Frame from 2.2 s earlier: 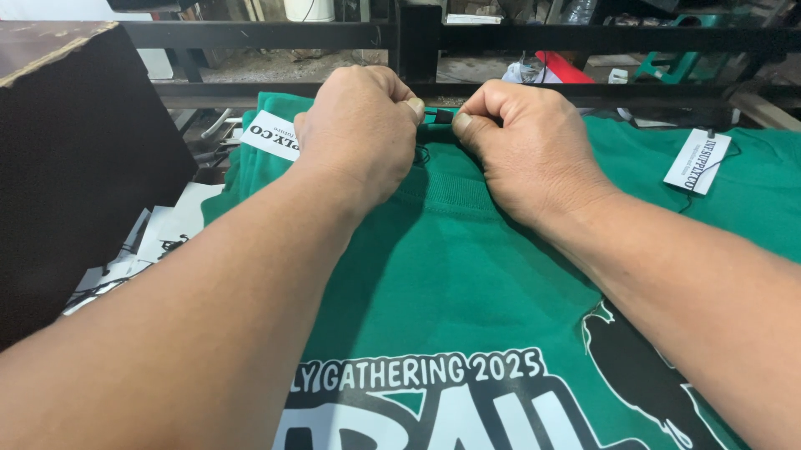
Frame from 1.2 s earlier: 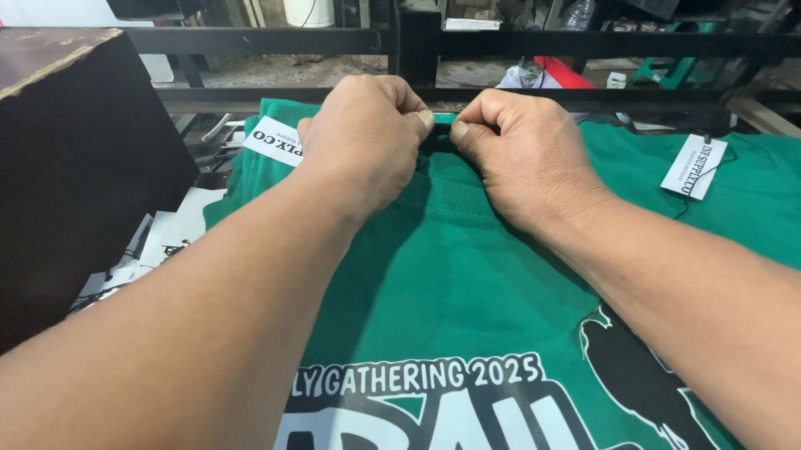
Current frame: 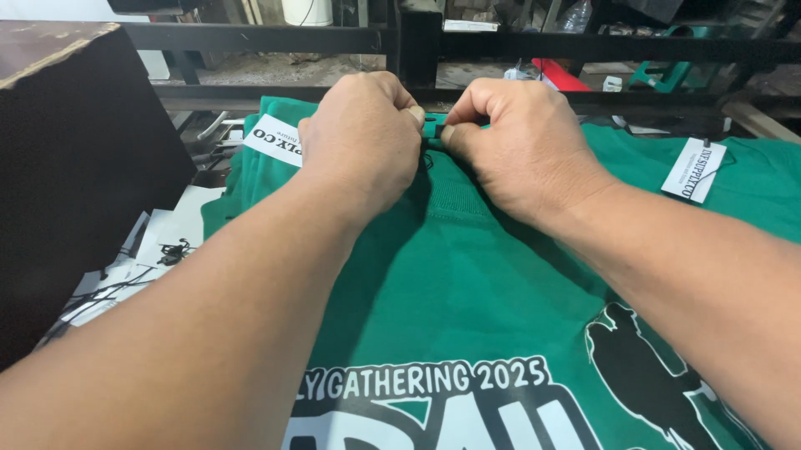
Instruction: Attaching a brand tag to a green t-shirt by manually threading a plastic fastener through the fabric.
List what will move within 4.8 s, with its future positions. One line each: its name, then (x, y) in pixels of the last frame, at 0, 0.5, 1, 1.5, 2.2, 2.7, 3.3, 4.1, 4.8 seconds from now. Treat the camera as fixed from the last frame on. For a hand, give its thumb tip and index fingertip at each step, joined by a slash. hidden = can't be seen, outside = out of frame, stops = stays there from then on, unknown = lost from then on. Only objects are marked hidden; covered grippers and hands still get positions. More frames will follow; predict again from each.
left hand: (409, 115)/(413, 134) (416, 117)/(418, 136) (414, 121)/(422, 138) (405, 124)/(416, 138) (417, 124)/(426, 139) (428, 118)/(432, 137) (430, 120)/(431, 140) (432, 130)/(421, 140) (424, 104)/(426, 123)
right hand: (445, 133)/(447, 136) (450, 131)/(450, 140) (452, 132)/(452, 138) (453, 131)/(453, 138) (471, 144)/(463, 125) (466, 140)/(462, 148) stops

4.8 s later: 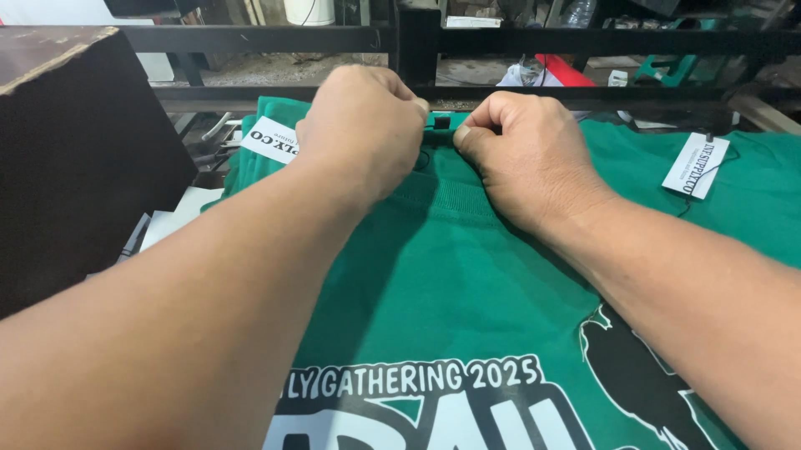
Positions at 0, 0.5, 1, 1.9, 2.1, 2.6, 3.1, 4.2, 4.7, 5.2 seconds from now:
left hand: (419, 103)/(421, 122) (392, 140)/(424, 140) (416, 119)/(418, 135) (428, 120)/(426, 125) (429, 120)/(421, 130) (409, 116)/(410, 131) (397, 126)/(411, 138) (407, 121)/(409, 135) (408, 118)/(408, 135) (396, 110)/(401, 116)
right hand: (463, 134)/(462, 147) (468, 135)/(463, 148) (458, 135)/(457, 133) (429, 119)/(432, 132) (423, 123)/(431, 133) (444, 123)/(438, 120) (449, 122)/(439, 127) (446, 128)/(440, 138) (449, 138)/(454, 141) (458, 138)/(455, 138)

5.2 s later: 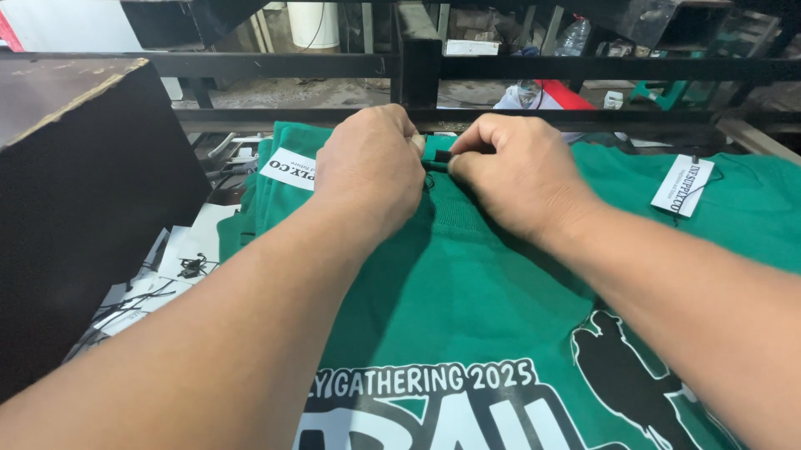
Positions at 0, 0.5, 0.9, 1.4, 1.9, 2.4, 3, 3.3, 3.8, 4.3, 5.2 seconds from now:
left hand: (402, 135)/(405, 140) (407, 138)/(417, 146) (390, 167)/(414, 157) (384, 173)/(407, 163) (394, 175)/(416, 164) (404, 149)/(421, 163) (397, 155)/(420, 165) (396, 158)/(420, 165) (402, 158)/(424, 166) (409, 151)/(422, 165) (394, 164)/(422, 169)

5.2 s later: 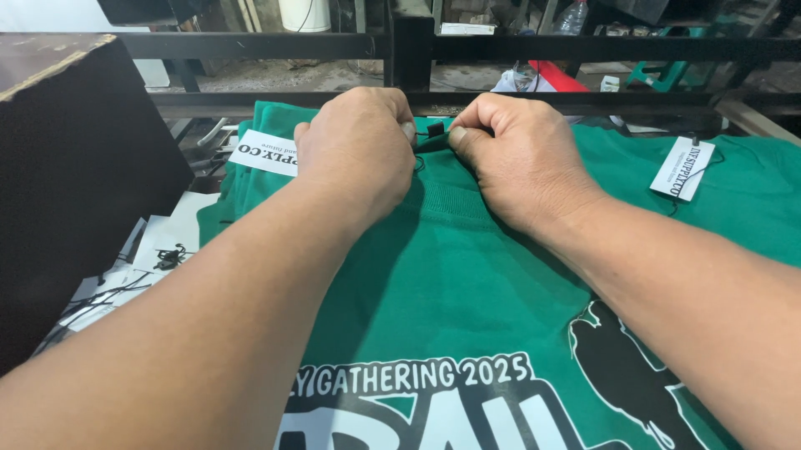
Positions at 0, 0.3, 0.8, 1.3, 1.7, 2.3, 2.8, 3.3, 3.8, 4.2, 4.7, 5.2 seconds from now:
left hand: (381, 146)/(411, 151) (368, 165)/(409, 157) (378, 153)/(411, 153) (402, 132)/(413, 149) (415, 127)/(416, 144) (392, 122)/(406, 136) (420, 122)/(423, 138) (430, 127)/(426, 146) (433, 119)/(435, 129) (407, 140)/(432, 142) (393, 123)/(417, 117) (416, 122)/(409, 133)

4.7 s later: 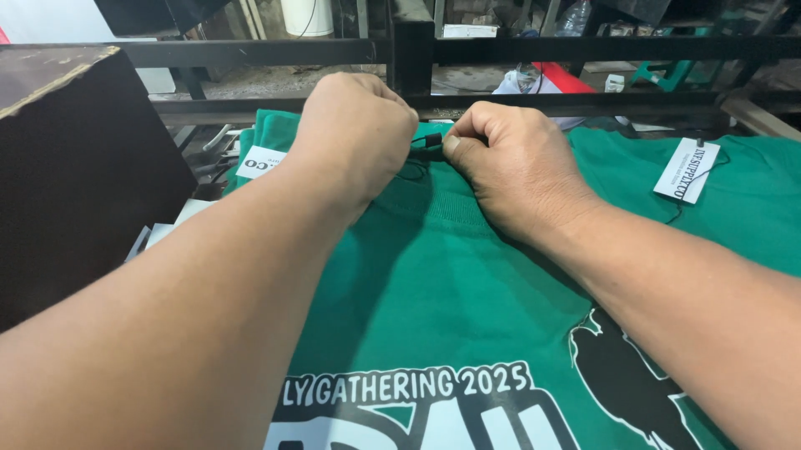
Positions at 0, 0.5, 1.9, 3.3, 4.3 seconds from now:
left hand: (391, 132)/(416, 125) (415, 129)/(408, 140) (411, 137)/(412, 160) (421, 141)/(421, 146) (411, 145)/(419, 149)

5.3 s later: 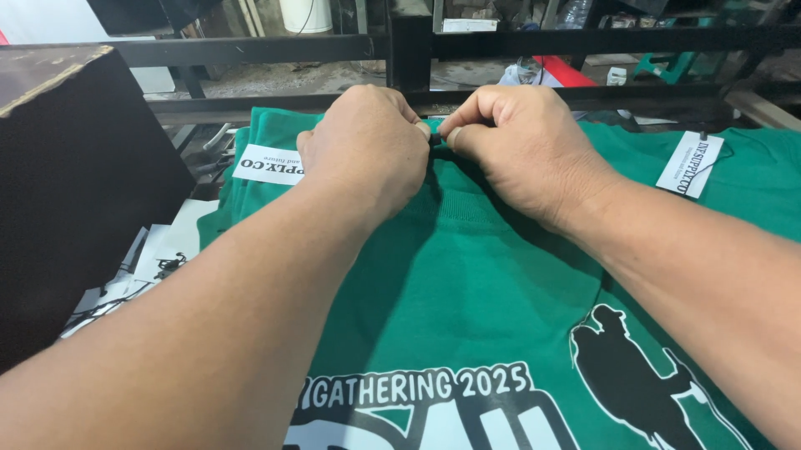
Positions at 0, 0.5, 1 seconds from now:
left hand: (417, 131)/(422, 141) (412, 134)/(425, 142) (401, 142)/(419, 146)

